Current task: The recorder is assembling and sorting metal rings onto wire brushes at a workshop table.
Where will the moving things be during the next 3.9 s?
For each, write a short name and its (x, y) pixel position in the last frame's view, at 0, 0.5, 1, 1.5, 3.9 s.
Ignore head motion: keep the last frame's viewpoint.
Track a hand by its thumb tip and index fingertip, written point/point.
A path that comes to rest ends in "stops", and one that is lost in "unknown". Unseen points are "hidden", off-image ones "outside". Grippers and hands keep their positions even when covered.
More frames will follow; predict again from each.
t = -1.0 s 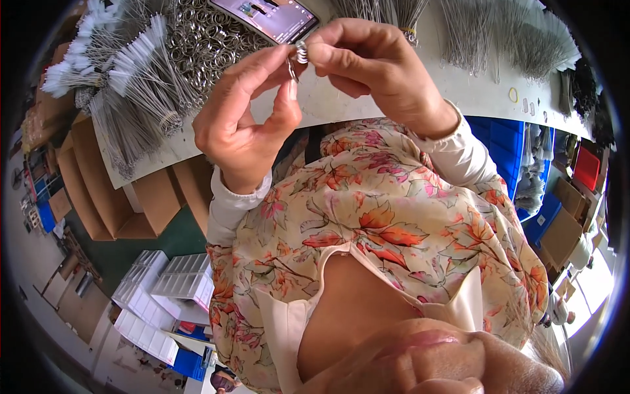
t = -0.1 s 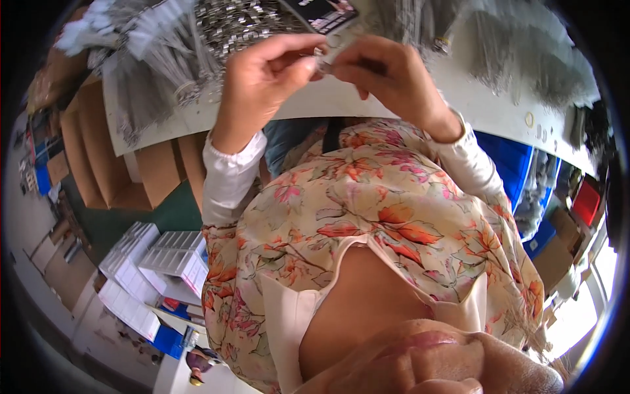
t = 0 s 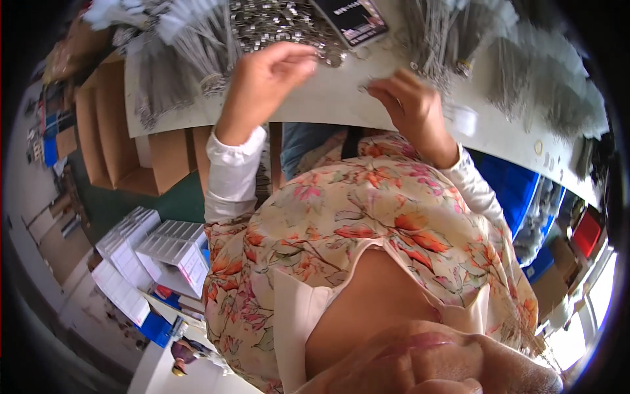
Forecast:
bunch of white-bristled wire brushes: (418, 103) (415, 104) (404, 100) (404, 100) (387, 96)
single thin wire brush: hidden hidden (123, 56) (138, 70) hidden
left hand: (299, 61)/(304, 50) (197, 28)/(185, 37) (130, 65)/(132, 71) (148, 76)/(150, 79) (386, 67)/(386, 49)
right hand: (375, 96)/(374, 89) (367, 104)/(360, 97) (409, 69)/(411, 61) (433, 9)/(440, 10) (406, 6)/(376, 4)

